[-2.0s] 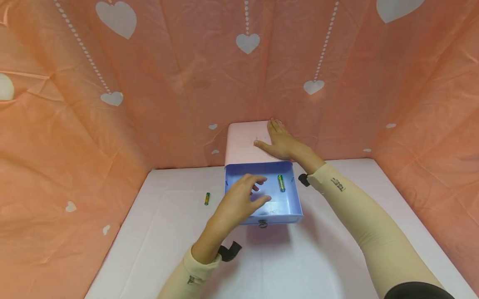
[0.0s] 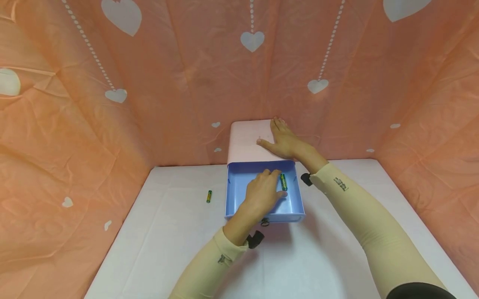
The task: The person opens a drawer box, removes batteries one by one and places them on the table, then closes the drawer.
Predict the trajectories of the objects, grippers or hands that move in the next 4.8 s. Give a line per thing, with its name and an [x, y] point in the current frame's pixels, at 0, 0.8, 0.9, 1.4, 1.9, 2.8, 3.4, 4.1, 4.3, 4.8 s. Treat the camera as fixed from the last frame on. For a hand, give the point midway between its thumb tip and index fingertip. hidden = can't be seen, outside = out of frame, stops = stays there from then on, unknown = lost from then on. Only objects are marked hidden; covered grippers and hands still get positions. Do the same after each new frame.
green and yellow battery: [284, 182] [284, 183] [284, 183] [285, 185] [285, 185] [275, 184] [258, 180] [237, 175] [230, 176] [215, 178]
left hand: [280, 184] [280, 184] [281, 185] [282, 185] [283, 187] [273, 185] [256, 182] [234, 178] [226, 178] [212, 179]

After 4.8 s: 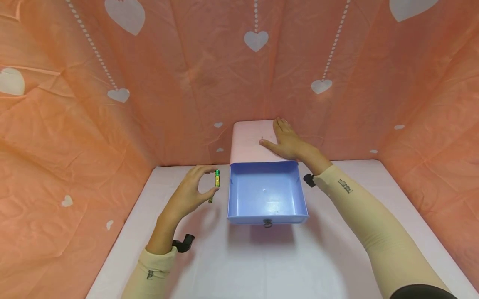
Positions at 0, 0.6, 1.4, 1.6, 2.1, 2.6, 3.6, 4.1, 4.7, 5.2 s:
green and yellow battery: [217, 179] [209, 186] [206, 193] [206, 194] [208, 195] stops
left hand: [214, 180] [205, 188] [201, 193] [201, 194] [203, 195] [204, 196] [205, 197] [205, 196] [205, 194] [206, 192]

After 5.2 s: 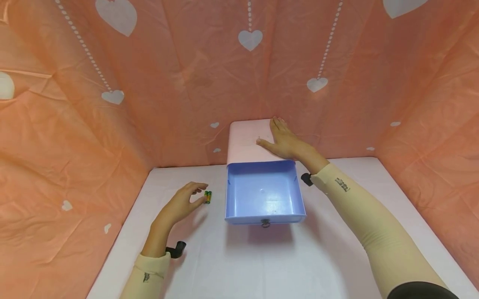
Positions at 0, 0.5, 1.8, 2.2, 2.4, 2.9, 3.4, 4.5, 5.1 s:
left hand: [203, 193] [208, 190] [250, 224] [256, 238] [257, 242] [256, 239] [257, 235] [263, 234] [264, 233]

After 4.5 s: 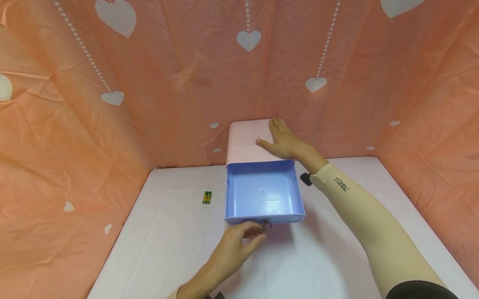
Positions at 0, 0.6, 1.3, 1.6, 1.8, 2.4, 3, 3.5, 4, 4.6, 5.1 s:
blue plastic drawer: [264, 192] [264, 192] [264, 192] [264, 191] [264, 192] [264, 189] [262, 183] [262, 179] [261, 175] [261, 172] [261, 169]
left hand: [263, 234] [264, 233] [263, 232] [263, 231] [263, 230] [263, 223] [261, 210] [260, 200] [260, 192] [260, 186] [259, 181]

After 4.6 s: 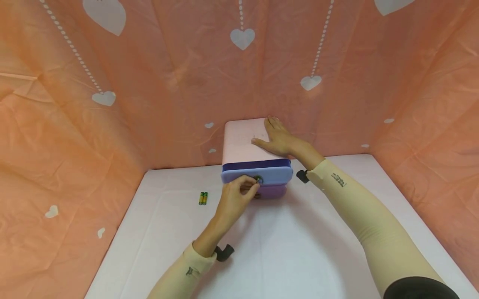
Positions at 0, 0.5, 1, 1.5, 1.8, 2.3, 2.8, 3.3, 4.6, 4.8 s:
left hand: [256, 186] [256, 181] [255, 177] [255, 176] [256, 175] [255, 175] [253, 178] [250, 186] [252, 189] [252, 190]

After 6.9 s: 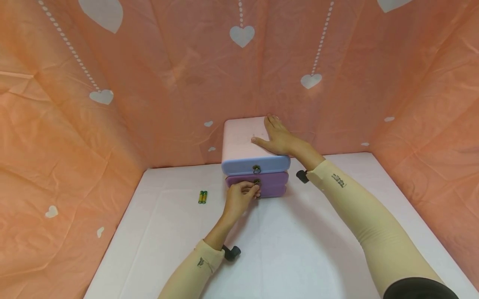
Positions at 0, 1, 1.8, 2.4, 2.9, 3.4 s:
left hand: [256, 188] [256, 192] [255, 195] [256, 199] [256, 202] [256, 203]

